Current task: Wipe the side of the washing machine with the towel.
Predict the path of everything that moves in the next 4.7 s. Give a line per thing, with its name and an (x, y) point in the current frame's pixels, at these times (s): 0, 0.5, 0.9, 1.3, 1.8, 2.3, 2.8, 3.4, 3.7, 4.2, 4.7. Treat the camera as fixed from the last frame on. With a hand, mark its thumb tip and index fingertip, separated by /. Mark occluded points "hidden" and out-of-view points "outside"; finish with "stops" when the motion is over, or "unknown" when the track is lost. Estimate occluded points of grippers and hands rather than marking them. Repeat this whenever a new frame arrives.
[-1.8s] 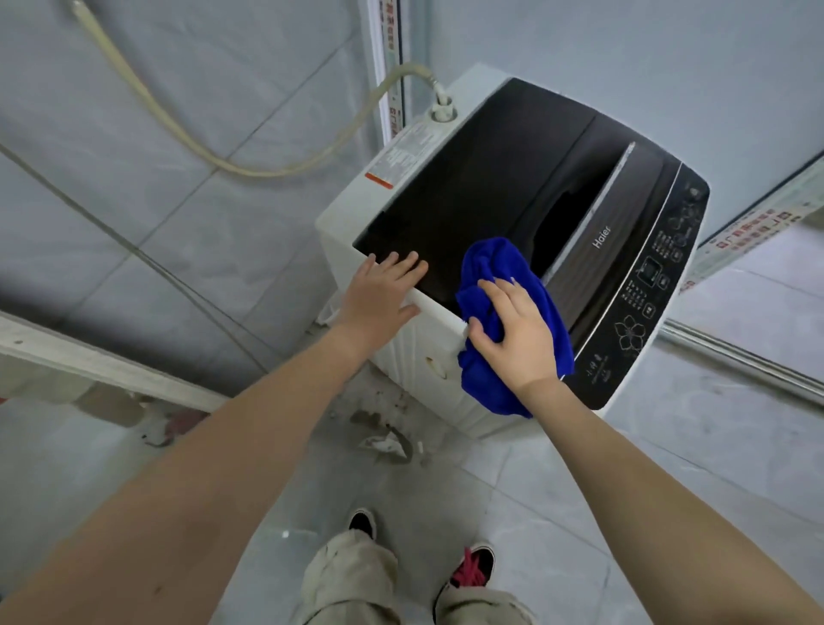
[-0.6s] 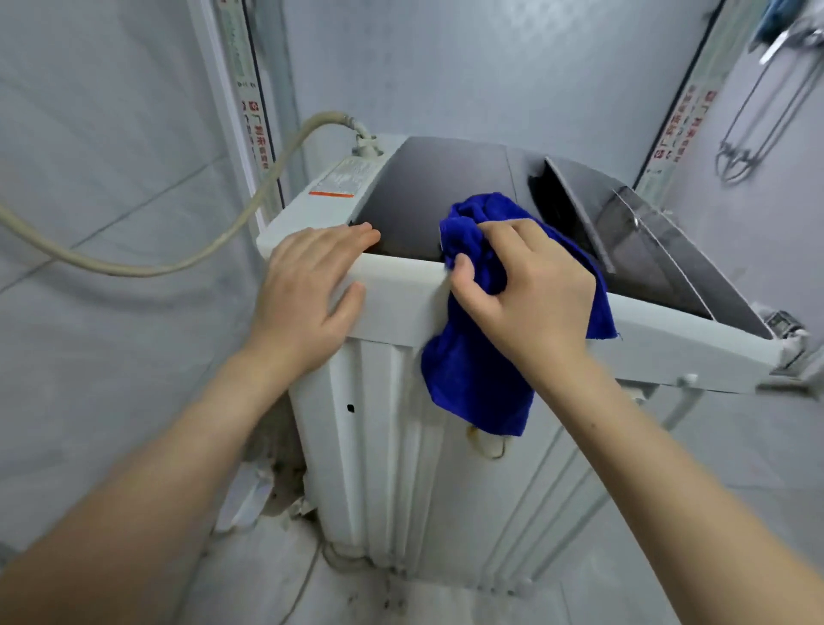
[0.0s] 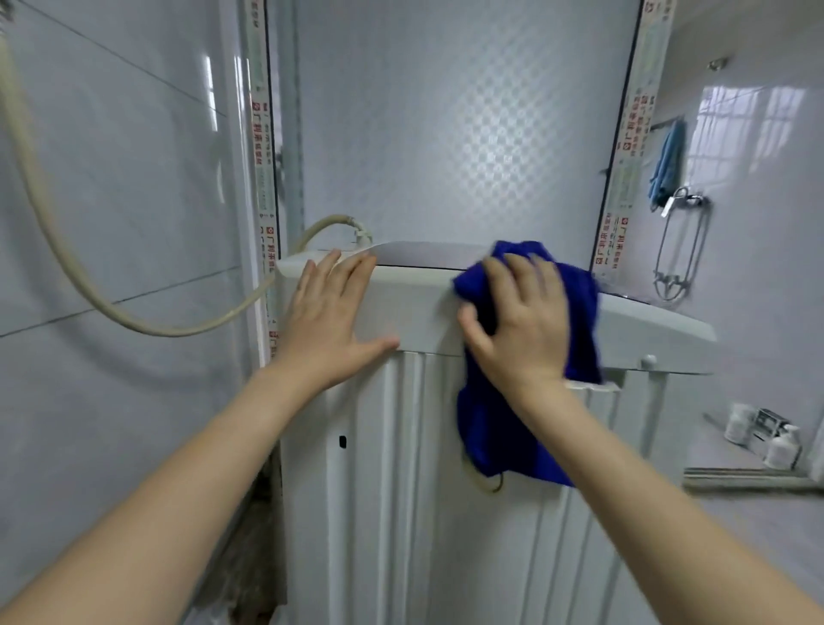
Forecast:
blue towel: (521, 367) (654, 396) (572, 385) (614, 477) (624, 482) (631, 465) (611, 433) (616, 462) (603, 462) (619, 459) (558, 474)
right hand: (474, 299)/(495, 265) (660, 332)/(681, 297) (545, 314)/(561, 273) (616, 439)/(615, 404) (626, 430)/(609, 396) (644, 370)/(667, 369) (577, 374)/(633, 354) (608, 389)/(621, 384) (578, 388)/(589, 378) (599, 385)/(612, 383) (541, 387)/(554, 379)

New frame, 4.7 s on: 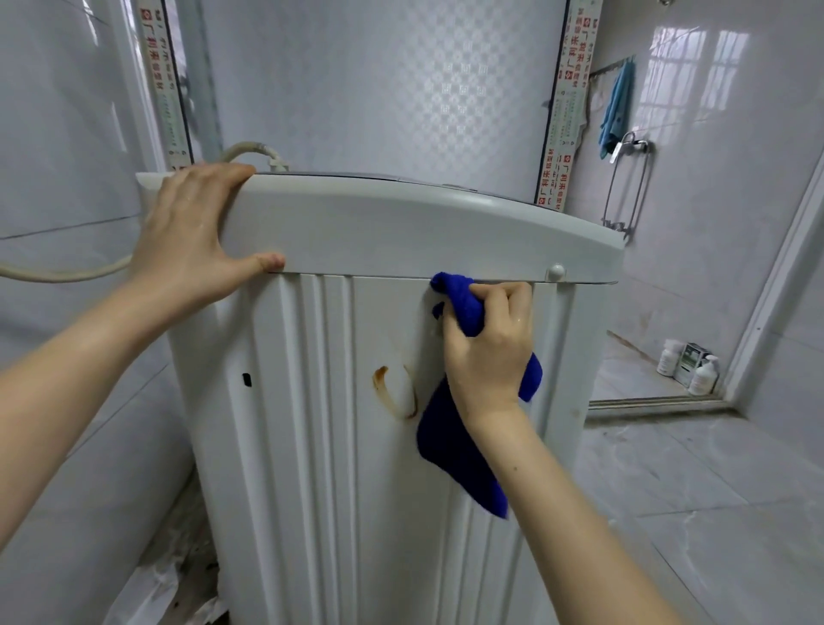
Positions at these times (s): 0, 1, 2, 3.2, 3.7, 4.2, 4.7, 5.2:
blue towel: (466, 393) (529, 447) (476, 478) (466, 455) (459, 475) (452, 429) (459, 419) (446, 446)
left hand: (281, 258)/(249, 175) (345, 333)/(318, 281) (308, 392)/(295, 351) (318, 392)/(305, 348) stops
right hand: (450, 308)/(463, 298) (485, 401)/(495, 386) (437, 433)/(436, 417) (423, 403)/(429, 386) (413, 428)/(416, 409) (424, 351)/(434, 342) (422, 352)/(435, 337) (404, 387)/(414, 369)

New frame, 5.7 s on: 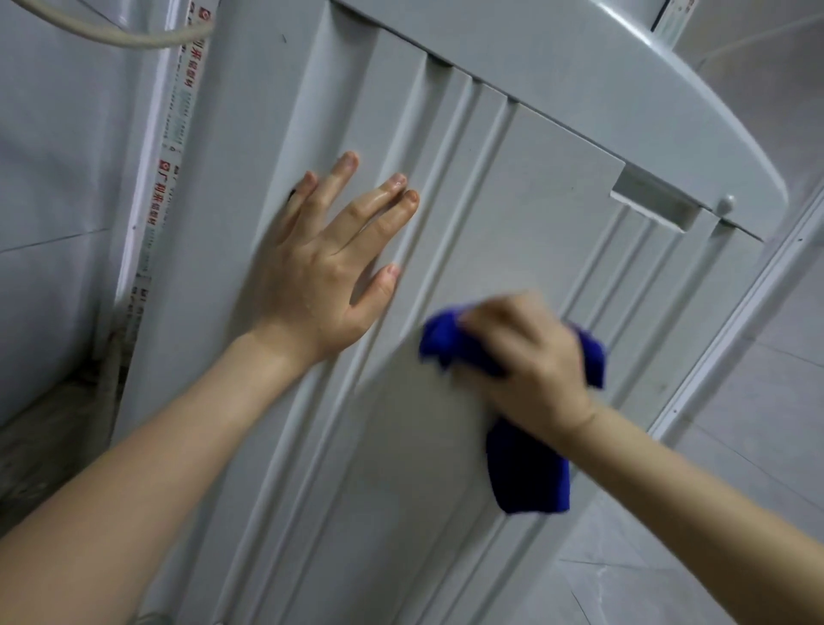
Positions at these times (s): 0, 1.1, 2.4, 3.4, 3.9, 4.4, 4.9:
blue towel: (518, 406) (422, 393) (516, 400) (561, 397) (613, 338) (554, 529) (587, 501)
left hand: (388, 258)/(402, 188) (369, 251)/(399, 188) (395, 253)/(424, 193) (452, 287)/(487, 233) (500, 314)/(540, 267) (502, 315)/(539, 272) (507, 319)/(542, 274)
right hand: (456, 334)/(470, 306) (428, 298)/(450, 300) (532, 300)/(552, 304) (603, 298)/(617, 306) (681, 219)/(694, 240) (603, 434)/(607, 449) (648, 422)/(645, 450)

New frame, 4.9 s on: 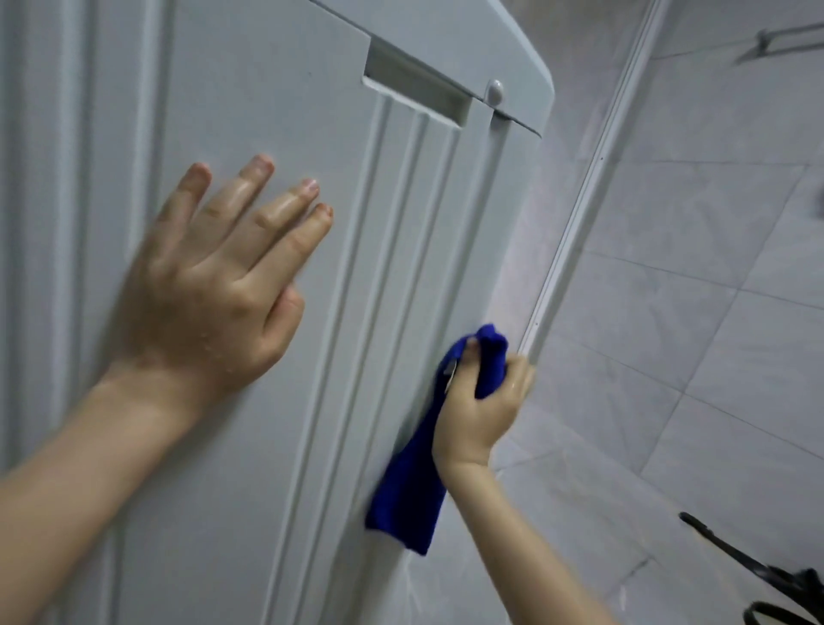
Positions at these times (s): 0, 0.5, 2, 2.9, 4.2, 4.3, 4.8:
blue towel: (431, 438) (476, 287) (382, 288) (167, 434) outside outside outside
left hand: (284, 260)/(314, 196) (280, 262)/(313, 196) (204, 333)/(253, 282) outside outside outside outside
right hand: (475, 342)/(479, 370) (501, 168)/(517, 195) (391, 147)/(417, 165) (55, 329)/(96, 318) outside outside outside

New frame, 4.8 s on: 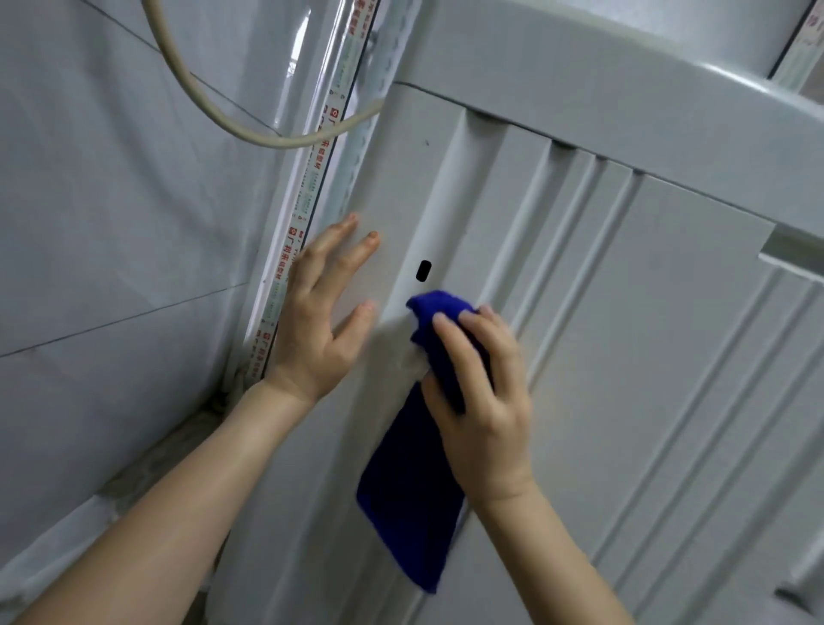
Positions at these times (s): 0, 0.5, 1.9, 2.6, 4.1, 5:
blue towel: (425, 438) (378, 419) (300, 471) (334, 390) (408, 448) (350, 606)
left hand: (368, 296)/(372, 236) (344, 284)/(344, 219) (314, 317)/(318, 295) (302, 345)/(312, 315) (322, 387)/(313, 314) (324, 466)/(313, 383)
right hand: (441, 356)/(447, 315) (397, 348)/(401, 314) (325, 417)/(324, 391) (372, 354)/(388, 324) (426, 422)/(475, 416) (340, 589)/(421, 564)

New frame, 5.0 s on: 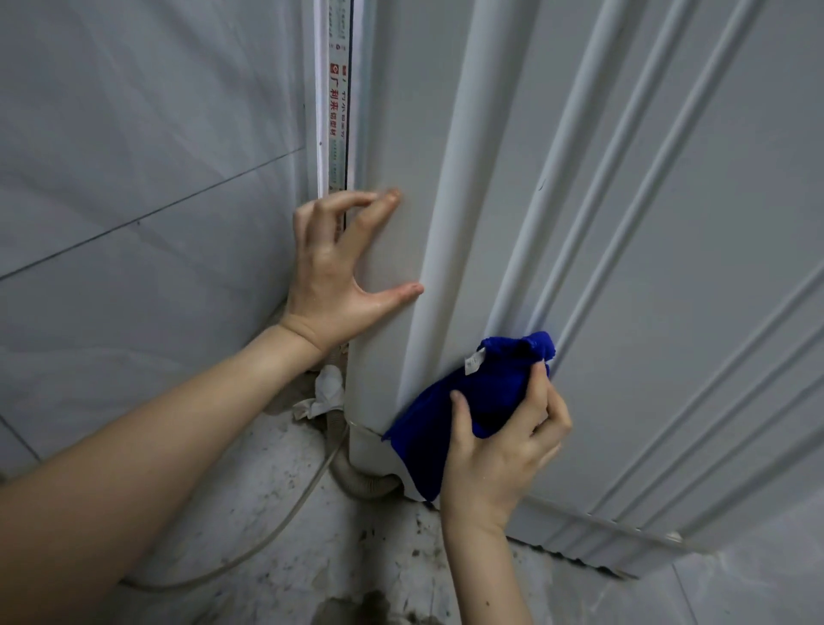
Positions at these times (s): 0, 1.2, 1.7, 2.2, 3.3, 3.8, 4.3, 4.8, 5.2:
blue towel: (466, 402) (465, 360) (429, 409) (455, 443) (571, 467) (771, 317) (675, 460) (653, 519) outside
left hand: (419, 282)/(391, 193) (419, 285)/(374, 181) (415, 311)/(379, 216) (423, 302)/(393, 217) (608, 314)/(636, 246) (621, 304)/(655, 237) (700, 297)/(745, 224) (731, 280)/(777, 213) (771, 264)/(815, 172)
right hand: (455, 391)/(534, 364) (472, 342)/(536, 339) (449, 358)/(512, 373) (472, 412)/(515, 433) (606, 445)/(653, 469) outside (719, 419)/(761, 429) (686, 498)/(715, 508) outside

